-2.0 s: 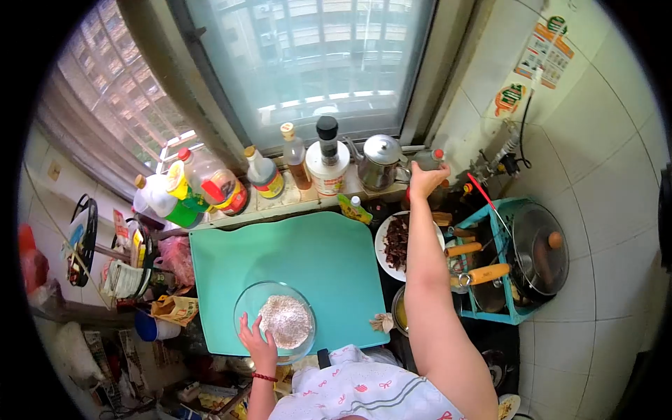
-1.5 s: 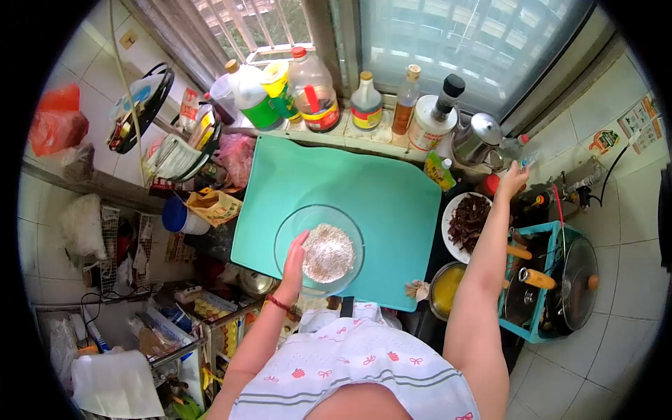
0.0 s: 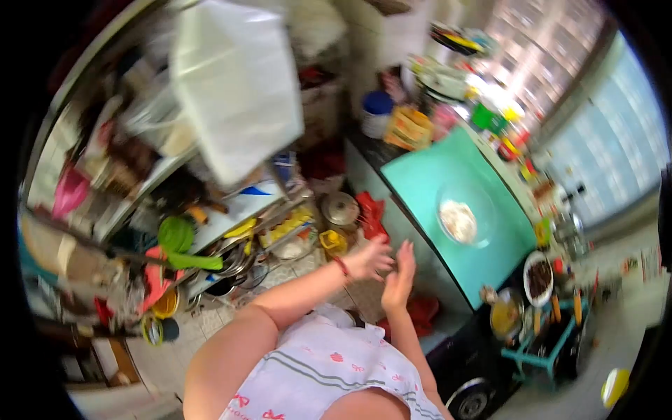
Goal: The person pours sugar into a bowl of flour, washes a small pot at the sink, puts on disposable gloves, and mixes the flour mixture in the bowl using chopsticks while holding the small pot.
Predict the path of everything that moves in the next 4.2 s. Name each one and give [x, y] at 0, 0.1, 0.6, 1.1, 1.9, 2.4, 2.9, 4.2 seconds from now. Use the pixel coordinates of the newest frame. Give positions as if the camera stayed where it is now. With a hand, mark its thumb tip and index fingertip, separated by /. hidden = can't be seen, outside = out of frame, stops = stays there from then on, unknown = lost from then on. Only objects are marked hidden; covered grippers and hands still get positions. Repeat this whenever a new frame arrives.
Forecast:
brown sugar bag: [131, 157] [131, 157] [131, 157] [131, 157] [133, 149] [168, 193] [215, 254] [286, 294]
left hand: [385, 236]/[391, 250] [400, 251]/[397, 234] [266, 256]/[288, 255] [178, 272]/[183, 257] [124, 291]/[135, 290] [145, 273]/[127, 238] [201, 292]/[208, 262] [261, 278]/[269, 277]
right hand: [390, 271]/[405, 247] [356, 276]/[372, 259] [273, 288]/[284, 266] [135, 304]/[139, 272] [138, 165]/[151, 161] [185, 229]/[191, 231] [212, 290]/[239, 271] [307, 327]/[320, 288]

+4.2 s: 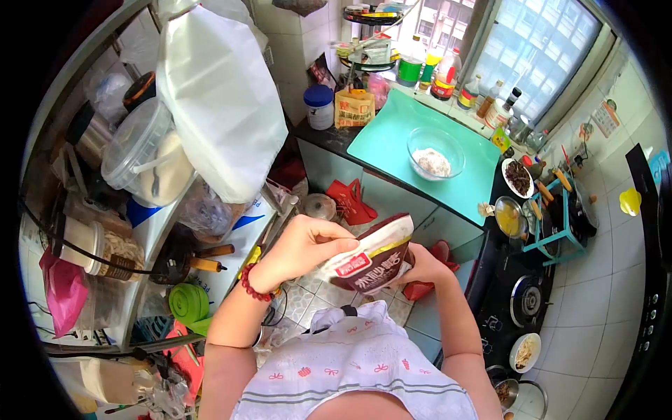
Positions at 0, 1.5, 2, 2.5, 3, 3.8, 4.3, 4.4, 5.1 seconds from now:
brown sugar bag: [371, 257] [420, 238] [464, 217] [484, 170] [467, 142] [460, 132] [458, 134] [464, 134] [468, 144]
left hand: [353, 246]/[356, 244] [403, 238]/[407, 227] [451, 202]/[454, 192] [431, 140]/[430, 135] [423, 116]/[424, 114] [420, 106]/[420, 106] [421, 109]/[420, 108] [424, 109]/[423, 109] [433, 114]/[433, 115]
right hand: [392, 286]/[381, 248] [372, 264]/[427, 233] [432, 241]/[459, 224] [479, 201]/[493, 188] [482, 168]/[484, 156] [474, 156]/[475, 144] [474, 157]/[476, 144] [476, 159]/[478, 146] [483, 168]/[483, 154]

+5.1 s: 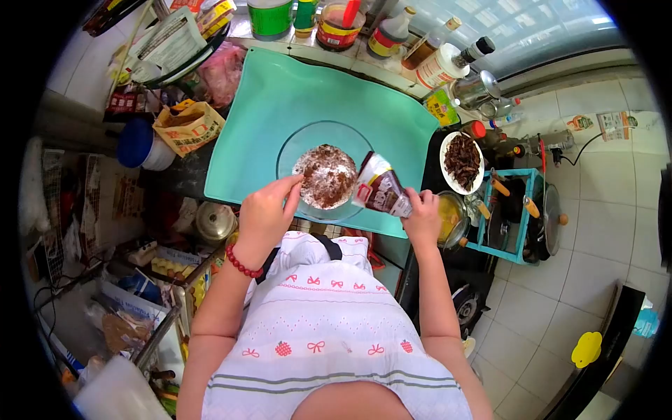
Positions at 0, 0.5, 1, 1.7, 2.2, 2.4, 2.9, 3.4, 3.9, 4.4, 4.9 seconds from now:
brown sugar bag: [381, 188] [370, 171] [365, 182] [382, 199] [369, 254] [353, 271] [286, 384] outside outside outside outside
left hand: [297, 188]/[299, 180] [286, 191]/[287, 183] [275, 198]/[277, 190] [272, 222]/[274, 211] [346, 281]/[343, 270] [334, 307]/[327, 301] [280, 387]/[279, 388] outside outside outside outside
right hand: [408, 212]/[409, 190] [395, 198]/[397, 176] [398, 205]/[401, 184] [359, 221]/[379, 203] [326, 262]/[361, 231] [325, 284]/[352, 243] [286, 373]/[283, 377] outside outside outside outside

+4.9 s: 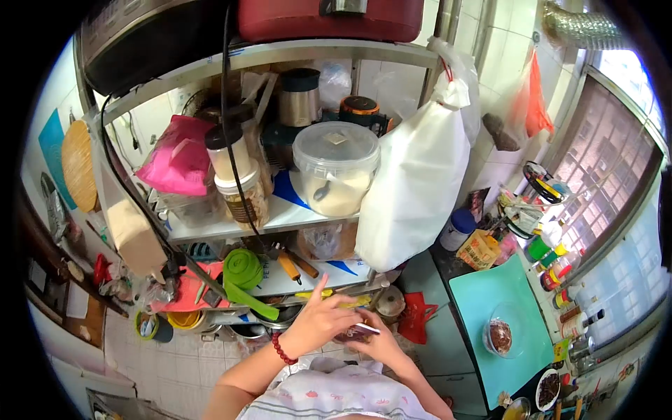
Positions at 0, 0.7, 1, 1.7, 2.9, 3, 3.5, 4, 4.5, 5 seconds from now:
brown sugar bag: [357, 331] [286, 177] [286, 168] [275, 169] hidden hidden hidden hidden hidden hidden
left hand: [351, 325]/[356, 319] [266, 334]/[277, 326] [238, 336]/[240, 321] [357, 328]/[373, 327] [489, 341]/[488, 347] [499, 343]/[497, 348] [507, 395]/[512, 396] outside outside unknown
right hand: [348, 346]/[356, 313] [275, 226]/[318, 194] [269, 212]/[274, 203] [354, 343]/[363, 323] [498, 351]/[491, 363] [498, 366]/[492, 368] outside outside [128, 413]/[136, 417] unknown

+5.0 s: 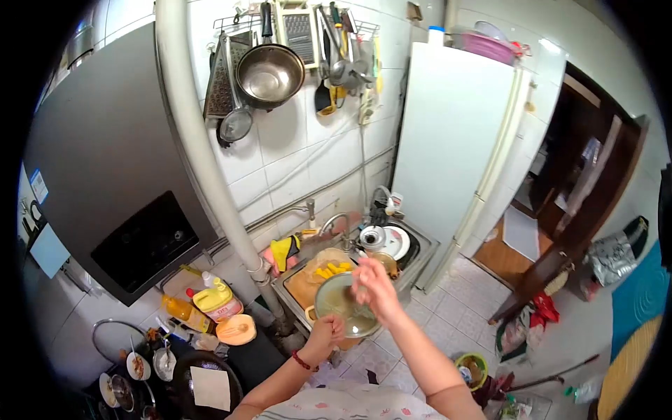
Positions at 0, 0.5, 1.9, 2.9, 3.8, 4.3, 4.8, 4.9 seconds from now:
small steel pot with black handle: [270, 75] [270, 75] [448, 311] [410, 215] [401, 211] stops
left hand: [339, 323]/[333, 327] [323, 322]/[328, 327] [413, 314]/[411, 302] [363, 218]/[360, 219] [353, 219]/[348, 221] stops
right hand: [363, 276]/[360, 262] [295, 104]/[287, 105] [481, 279]/[462, 291] [433, 229]/[438, 234] [430, 225]/[426, 230] [428, 225]/[425, 231] unknown

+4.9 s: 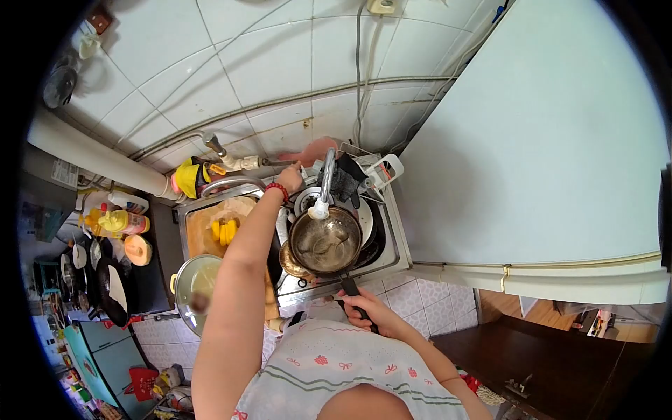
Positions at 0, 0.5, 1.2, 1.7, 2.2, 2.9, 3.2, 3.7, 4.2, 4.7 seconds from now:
small steel pot with black handle: [326, 241] [327, 244] [327, 241] [326, 242] [322, 240] [322, 240] [321, 242] [323, 242] [317, 258] [244, 340]
left hand: [296, 173]/[299, 163] [298, 174]/[300, 161] [296, 183]/[301, 165] [296, 182]/[301, 166] [296, 184]/[301, 166] [295, 184]/[301, 166] [297, 183]/[301, 166] [297, 171]/[300, 156] [289, 220]/[300, 193] [177, 367]/[182, 371]
right hand: [347, 299]/[342, 298] [349, 300]/[344, 299] [348, 305]/[344, 300] [349, 304]/[344, 300] [348, 302]/[342, 298] [345, 305]/[340, 299] [345, 308]/[340, 301] [349, 305]/[343, 301] [353, 315]/[346, 310] [294, 407]/[292, 388]

